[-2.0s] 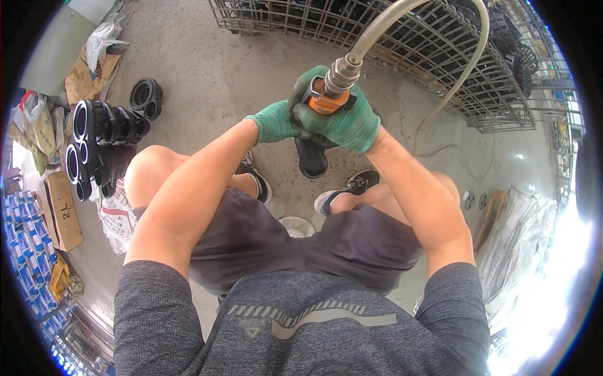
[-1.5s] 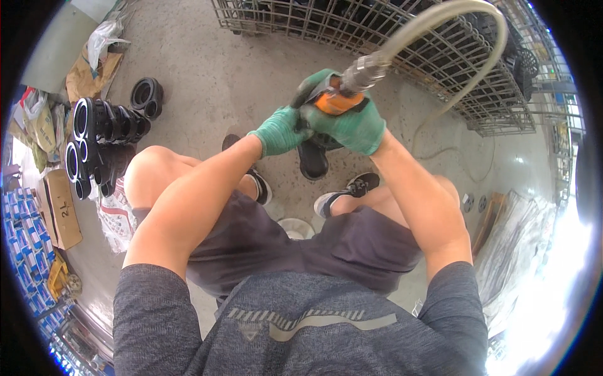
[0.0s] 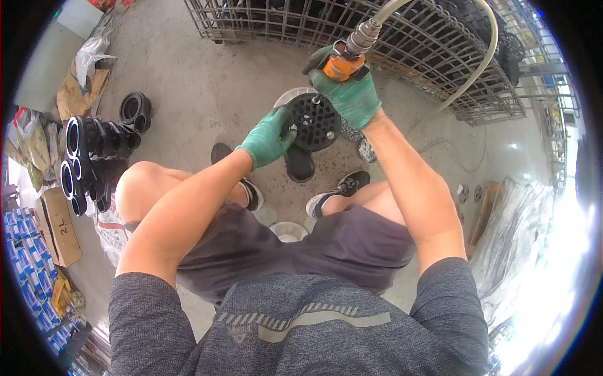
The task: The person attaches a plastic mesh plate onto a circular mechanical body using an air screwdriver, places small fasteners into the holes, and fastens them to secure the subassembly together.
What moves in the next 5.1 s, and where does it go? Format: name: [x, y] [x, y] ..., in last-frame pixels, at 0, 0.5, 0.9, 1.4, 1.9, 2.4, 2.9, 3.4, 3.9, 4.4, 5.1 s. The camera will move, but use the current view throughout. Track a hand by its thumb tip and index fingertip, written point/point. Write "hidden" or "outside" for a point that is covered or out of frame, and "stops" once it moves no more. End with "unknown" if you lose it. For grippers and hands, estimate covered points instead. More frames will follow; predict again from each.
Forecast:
orange air screwdriver: [342, 67] [364, 62] [371, 102] [356, 120] [377, 101] [358, 64] [346, 62] [365, 104] [359, 119] [337, 91] [334, 85]
left hand: [293, 130]/[290, 117] [291, 130]/[290, 116] [291, 128]/[289, 114] [291, 128]/[289, 113] [292, 128]/[289, 113] [292, 130]/[290, 111] [294, 130]/[291, 115] [293, 130]/[291, 117] [291, 130]/[289, 116] [297, 142]/[294, 107] [300, 137]/[302, 115]
right hand: [313, 76]/[313, 61] [329, 70]/[330, 53] [337, 107]/[340, 88] [328, 131]/[327, 114] [338, 108]/[338, 92] [327, 66]/[329, 53] [317, 70]/[315, 62] [333, 109]/[334, 93] [332, 127]/[329, 111] [298, 101]/[300, 74] [295, 99]/[296, 79]

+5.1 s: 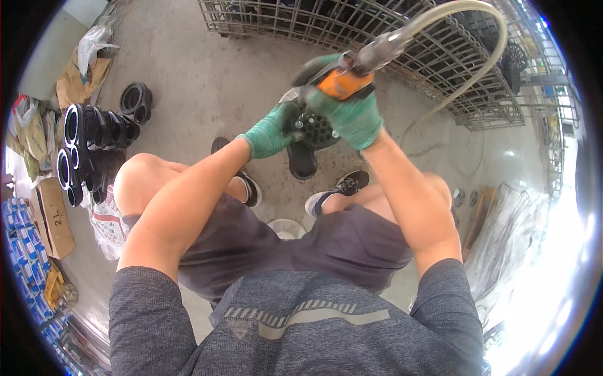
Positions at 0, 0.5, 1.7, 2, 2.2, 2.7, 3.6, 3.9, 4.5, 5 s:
orange air screwdriver: [343, 83] [430, 83] [417, 100] [411, 107] [407, 101] [415, 94] hidden hidden hidden hidden
black circular body with bolted mesh plate: [311, 132] [310, 126] [355, 121] [355, 121] [355, 121] [355, 121] [327, 128] [326, 126] [281, 74] [289, 105]
left hand: [303, 134]/[306, 112] [288, 125]/[286, 113] [401, 140]/[398, 112] [394, 141]/[389, 130] [391, 131]/[385, 110] [401, 139]/[393, 129] [316, 150]/[332, 96] [315, 144]/[330, 100] [270, 86]/[239, 20] [229, 115]/[271, 77]
right hand: [304, 95]/[305, 75] [409, 75]/[411, 68] [418, 87]/[399, 81] [406, 104]/[393, 94] [405, 98]/[399, 90] [410, 90]/[405, 84] [378, 225]/[379, 226] [378, 222]/[379, 222] [467, 138]/[465, 122] [325, 94]/[278, 103]

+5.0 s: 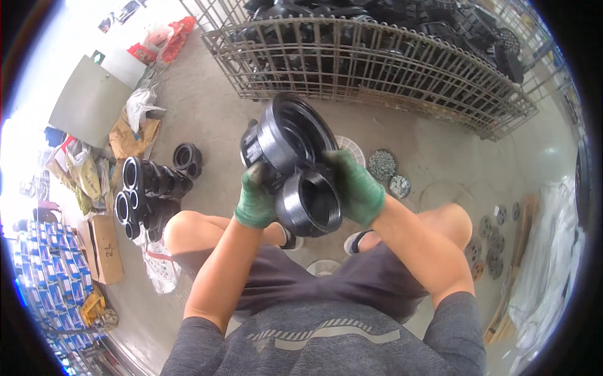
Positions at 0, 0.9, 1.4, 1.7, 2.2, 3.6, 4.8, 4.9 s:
black circular body with bolted mesh plate: [292, 155] [242, 130] [182, 148] [172, 141] [178, 155] stops
left hand: [258, 166]/[291, 136] [229, 142]/[220, 127] [176, 138]/[174, 137] [173, 152]/[168, 146] [192, 174]/[188, 169] [342, 157]/[343, 138] [283, 50]/[271, 23] [287, 47]/[274, 22]
right hand: [329, 143]/[298, 155] [342, 201]/[340, 196] [355, 219]/[355, 210] [360, 223]/[360, 217] [354, 216]/[356, 216] [351, 195]/[347, 184] outside outside

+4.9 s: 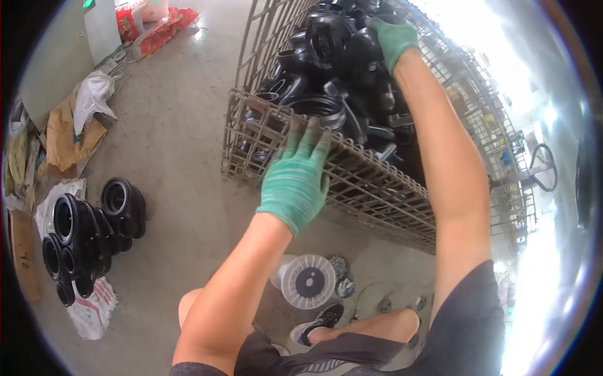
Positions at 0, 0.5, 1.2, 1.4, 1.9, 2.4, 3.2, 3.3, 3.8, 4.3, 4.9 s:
black circular body with spout: [339, 39] [390, 265] [299, 283] [297, 282] [307, 290] [302, 288] [294, 288] [295, 289] [320, 314] stops
pair of black round mesh plates: hidden hidden hidden hidden hidden hidden [479, 186] [483, 187] [426, 248] [358, 294] [356, 292]
left hand: [323, 170]/[324, 129] [370, 234]/[354, 205] [296, 276]/[284, 254] [295, 271]/[283, 251] [305, 284]/[299, 261] [288, 304]/[307, 277] [280, 302]/[299, 278] [280, 304]/[301, 279] [362, 291]/[359, 267] [342, 276]/[347, 277] [339, 272]/[332, 269]
right hand: [365, 17]/[369, 18] [427, 255]/[428, 238] [288, 295]/[292, 292] [289, 295]/[289, 294] [330, 282]/[327, 279] [461, 175]/[462, 168] [479, 194]/[485, 188] [489, 196]/[493, 194] [454, 261]/[443, 246] [370, 317]/[362, 288] [388, 313]/[359, 282]

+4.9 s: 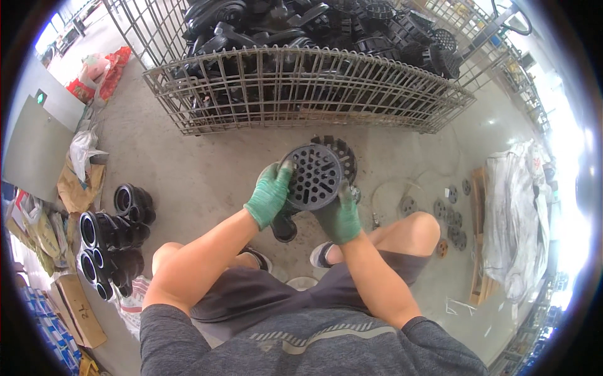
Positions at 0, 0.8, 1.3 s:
pair of black round mesh plates: [317, 174] [308, 154] [291, 48]
left hand: [284, 157]/[293, 164] [281, 154]/[282, 148] [249, 73]/[248, 63]
right hand: [351, 180]/[317, 163] [336, 174]/[340, 166] [298, 75]/[320, 48]

